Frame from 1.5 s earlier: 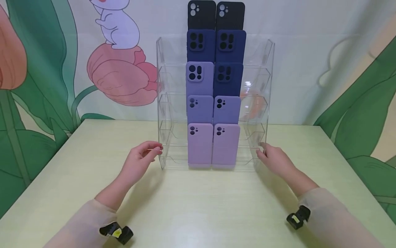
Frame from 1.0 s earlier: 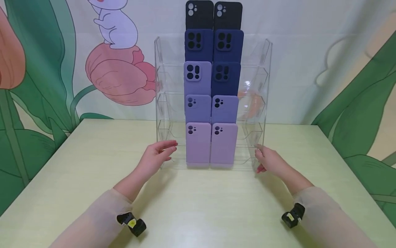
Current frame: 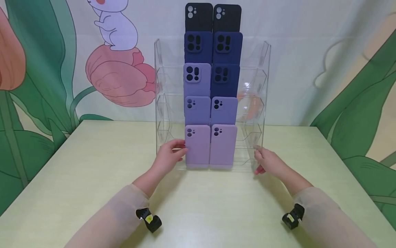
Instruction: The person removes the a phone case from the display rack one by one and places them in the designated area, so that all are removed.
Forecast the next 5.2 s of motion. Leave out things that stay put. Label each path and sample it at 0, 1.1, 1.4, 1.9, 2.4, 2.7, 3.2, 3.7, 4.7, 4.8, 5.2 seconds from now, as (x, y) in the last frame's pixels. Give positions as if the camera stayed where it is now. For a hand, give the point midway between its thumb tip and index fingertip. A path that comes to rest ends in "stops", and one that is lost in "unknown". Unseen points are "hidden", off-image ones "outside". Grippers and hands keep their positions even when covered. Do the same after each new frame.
pink-lilac phone case: (197, 147) (192, 144) (189, 147) (183, 152) (178, 155) (174, 155) (168, 159) (162, 162) (132, 173) (128, 174) (115, 177)
left hand: (189, 144) (185, 143) (181, 145) (176, 148) (171, 150) (168, 150) (162, 153) (156, 155) (129, 162) (126, 163) (113, 166)

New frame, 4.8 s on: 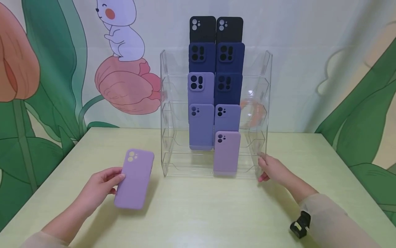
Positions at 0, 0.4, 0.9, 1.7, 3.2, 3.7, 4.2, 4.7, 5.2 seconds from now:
pink-lilac phone case: (134, 179) (121, 182) (110, 185) (96, 190) hidden (81, 201) stops
left hand: (132, 168) (119, 171) (109, 173) (96, 176) unknown

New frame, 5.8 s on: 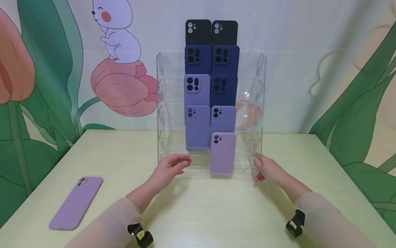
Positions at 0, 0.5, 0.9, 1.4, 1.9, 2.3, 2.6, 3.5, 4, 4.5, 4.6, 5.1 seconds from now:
pink-lilac phone case: (223, 154) (223, 154) (223, 154) (224, 154) (227, 158) (224, 154) (220, 156) (206, 161) (193, 170) (177, 172) (173, 173) (154, 177)
left hand: (190, 157) (202, 158) (205, 156) (211, 156) (215, 159) (213, 154) (210, 155) (198, 158) (186, 166) (170, 169) (167, 170) (150, 172)

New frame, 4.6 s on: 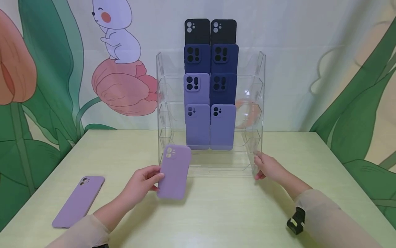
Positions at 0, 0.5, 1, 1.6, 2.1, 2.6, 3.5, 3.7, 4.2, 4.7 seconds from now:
pink-lilac phone case: (174, 172) (155, 175) (138, 183) (125, 191) (119, 198) (112, 201) (108, 201) (109, 201) (106, 192) (106, 192)
left hand: (168, 169) (151, 171) (134, 177) (124, 186) (120, 188) (116, 193) (124, 203) (125, 202) (149, 171) (169, 147)

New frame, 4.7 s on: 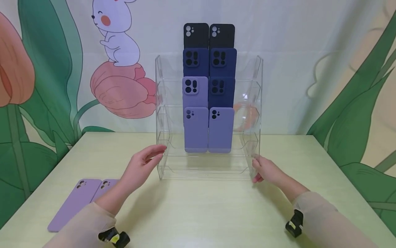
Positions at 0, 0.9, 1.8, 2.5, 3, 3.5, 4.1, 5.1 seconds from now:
blue-violet phone case: (196, 130) (196, 130) (194, 130) (193, 133) (188, 153) (180, 167) (164, 181) (149, 202)
left hand: (168, 149) (182, 129) (188, 133) (186, 133) (180, 150) (173, 162) (159, 173) (148, 191)

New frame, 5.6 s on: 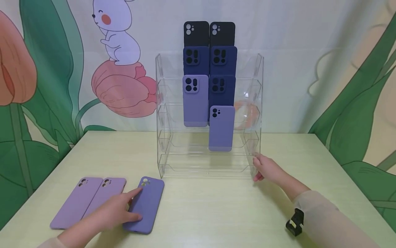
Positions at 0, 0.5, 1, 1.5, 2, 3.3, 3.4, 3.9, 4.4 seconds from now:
blue-violet phone case: (145, 205) (143, 207) (144, 206) (140, 205) (131, 204) (131, 190) stops
left hand: (147, 196) (147, 201) (160, 214) (154, 212) (147, 211) (192, 154) (196, 150) (200, 136) (207, 133)

